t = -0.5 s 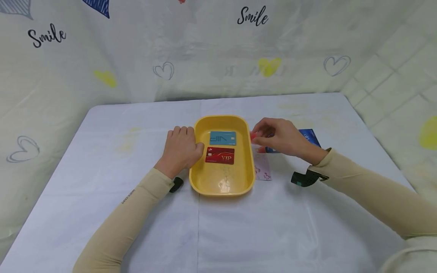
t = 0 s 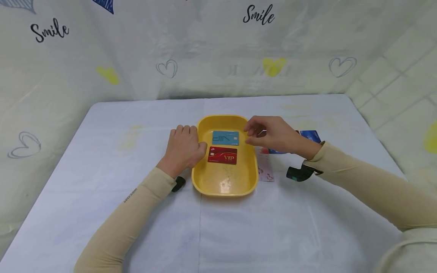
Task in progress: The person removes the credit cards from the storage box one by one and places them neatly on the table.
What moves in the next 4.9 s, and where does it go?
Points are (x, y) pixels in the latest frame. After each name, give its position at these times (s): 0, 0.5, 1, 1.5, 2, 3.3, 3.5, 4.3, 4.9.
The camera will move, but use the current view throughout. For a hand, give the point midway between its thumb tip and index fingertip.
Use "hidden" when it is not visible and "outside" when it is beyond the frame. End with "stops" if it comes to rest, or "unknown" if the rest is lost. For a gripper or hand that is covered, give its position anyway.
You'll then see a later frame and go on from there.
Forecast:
right hand: (252, 137) (240, 140) (230, 145) (225, 148) (222, 151) (221, 155) (221, 156) (221, 154) (223, 152)

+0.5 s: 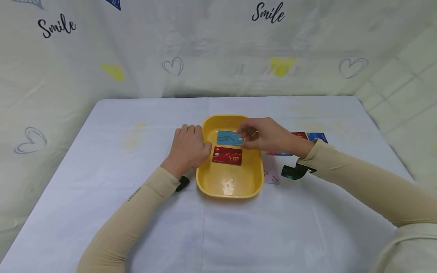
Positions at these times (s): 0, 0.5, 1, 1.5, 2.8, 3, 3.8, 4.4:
right hand: (246, 141) (236, 146) (230, 149) (227, 152) (226, 156) (226, 156) (226, 154) (228, 153)

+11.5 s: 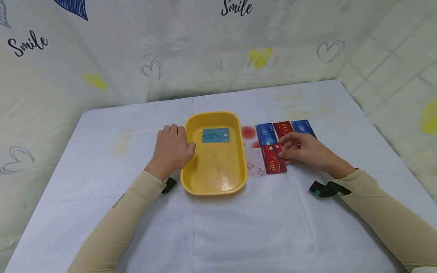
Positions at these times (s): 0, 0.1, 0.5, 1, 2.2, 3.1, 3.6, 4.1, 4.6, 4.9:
right hand: (285, 149) (285, 149) (284, 150) (285, 149) (290, 129) (274, 114) (257, 111) (241, 113) (228, 118) (224, 120)

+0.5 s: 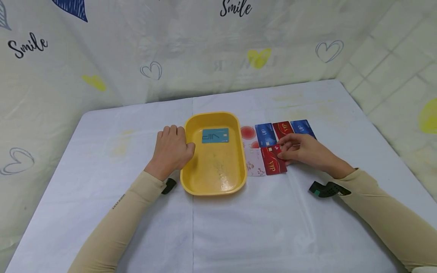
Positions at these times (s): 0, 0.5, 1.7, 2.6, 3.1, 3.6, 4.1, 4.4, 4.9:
right hand: (284, 150) (285, 149) (289, 129) (273, 114) (256, 111) (240, 113) (227, 118) (223, 121) (219, 124)

